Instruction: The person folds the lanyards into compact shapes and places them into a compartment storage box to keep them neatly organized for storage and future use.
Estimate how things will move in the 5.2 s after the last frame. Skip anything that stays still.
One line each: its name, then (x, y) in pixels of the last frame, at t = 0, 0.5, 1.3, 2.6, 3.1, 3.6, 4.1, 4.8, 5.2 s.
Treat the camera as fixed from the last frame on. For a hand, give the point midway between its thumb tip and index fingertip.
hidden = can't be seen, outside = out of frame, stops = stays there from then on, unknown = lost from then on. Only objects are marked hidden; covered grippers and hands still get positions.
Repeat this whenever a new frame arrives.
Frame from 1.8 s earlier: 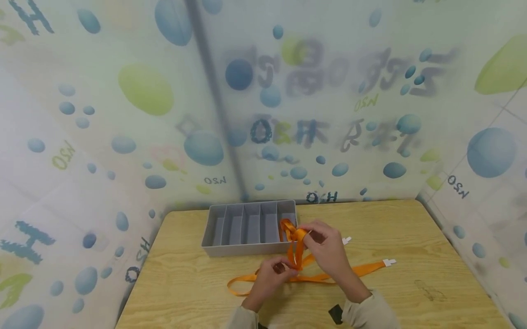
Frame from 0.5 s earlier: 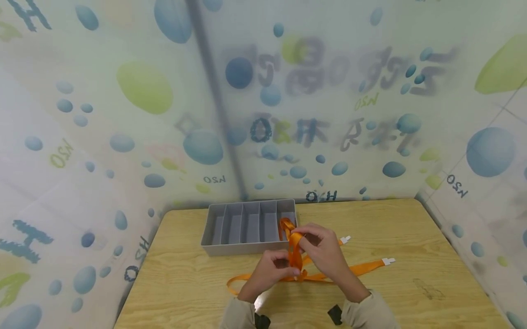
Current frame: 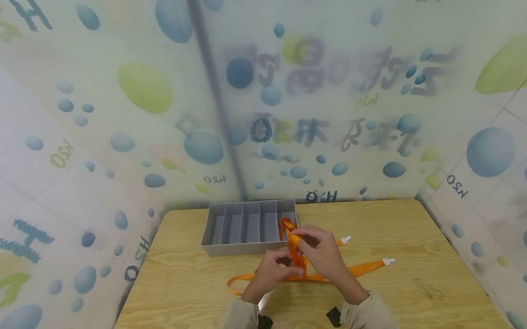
orange lanyard with white clip: (296, 253) (295, 252) (294, 255) (285, 255) (288, 258) (287, 259) (288, 264) (291, 266) (296, 264)
left hand: (298, 266) (298, 261) (293, 261) (281, 235) (286, 240) (287, 241) (287, 243) (290, 253) (291, 255)
right hand: (288, 238) (288, 238) (290, 240) (286, 267) (280, 271) (281, 277) (280, 282) (283, 276) (287, 270)

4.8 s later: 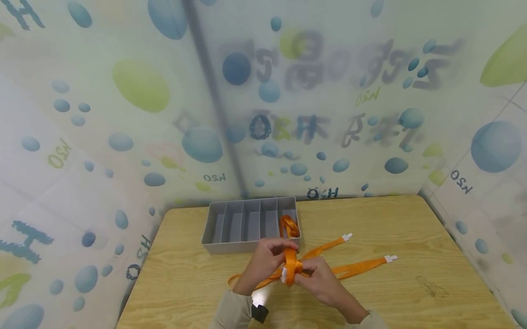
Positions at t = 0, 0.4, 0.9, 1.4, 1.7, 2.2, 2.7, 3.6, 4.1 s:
orange lanyard with white clip: (291, 265) (295, 263) (302, 257) (302, 253) (300, 253) (297, 252) (296, 252) (295, 259) (294, 259)
left hand: (289, 252) (290, 254) (294, 256) (297, 253) (296, 253) (293, 256) (292, 256) (292, 269) (291, 267)
right hand: (283, 275) (287, 269) (292, 261) (291, 258) (291, 260) (290, 261) (295, 263) (296, 269) (293, 264)

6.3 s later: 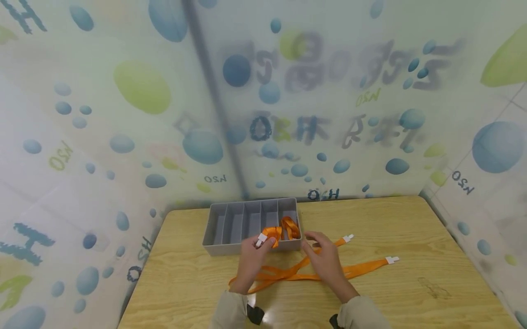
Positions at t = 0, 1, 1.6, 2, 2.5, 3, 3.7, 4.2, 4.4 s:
orange lanyard with white clip: (271, 236) (267, 225) (271, 228) (271, 231) stops
left hand: (268, 244) (261, 227) (265, 229) (265, 226) (266, 227) (269, 232) (278, 250) (283, 261) (285, 264)
right hand: (298, 238) (294, 235) (295, 236) (295, 236) (296, 236) (301, 238) (307, 249) (307, 254) (307, 255)

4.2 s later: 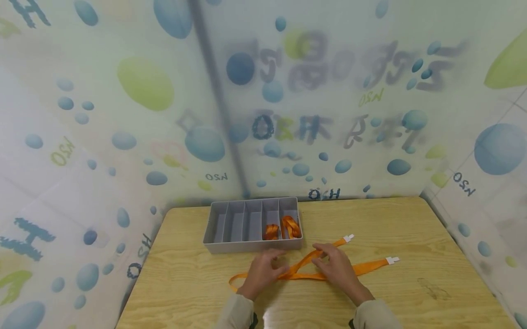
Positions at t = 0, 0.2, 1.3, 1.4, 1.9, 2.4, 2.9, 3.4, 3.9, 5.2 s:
orange lanyard with white clip: (293, 270) (293, 270) (293, 267) (293, 267) (293, 265) (296, 263) (299, 264) (300, 265) (300, 266) (300, 257)
left hand: (284, 260) (285, 263) (282, 272) (282, 272) (283, 270) (288, 266) (292, 268) stops
right hand: (308, 253) (308, 254) (306, 256) (306, 256) (305, 257) (301, 259) (298, 258) (298, 260) (298, 260) (297, 246)

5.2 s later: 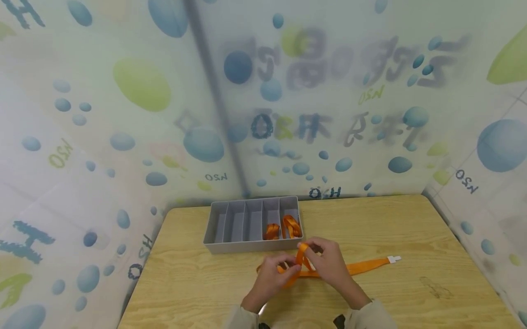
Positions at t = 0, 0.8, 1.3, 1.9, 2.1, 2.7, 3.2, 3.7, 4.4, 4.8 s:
orange lanyard with white clip: (301, 257) (302, 258) (302, 262) (298, 268) (295, 268) (292, 262) (291, 262) (291, 262) (291, 263) (289, 268)
left hand: (297, 267) (299, 258) (302, 268) (296, 266) (291, 261) (282, 247) stops
right hand: (297, 246) (296, 243) (294, 247) (288, 255) (287, 255) (288, 262) (288, 269) (287, 265) (285, 274) (282, 279)

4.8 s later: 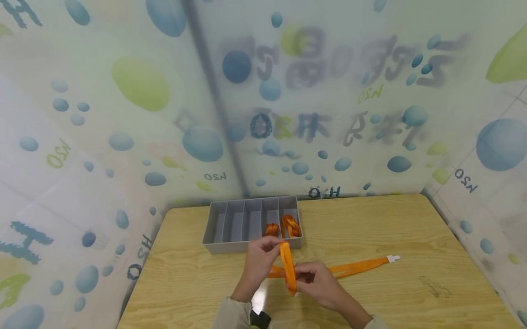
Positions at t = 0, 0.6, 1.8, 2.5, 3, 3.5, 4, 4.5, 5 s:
orange lanyard with white clip: (288, 268) (291, 267) (302, 261) (302, 255) (297, 254) (296, 254) (294, 254) (287, 247) (271, 235)
left hand: (284, 245) (283, 243) (293, 255) (297, 258) (296, 261) (296, 263) (294, 261) (286, 255) (270, 244)
right hand: (282, 279) (282, 275) (292, 259) (294, 252) (290, 255) (289, 255) (291, 258) (294, 251) (300, 238)

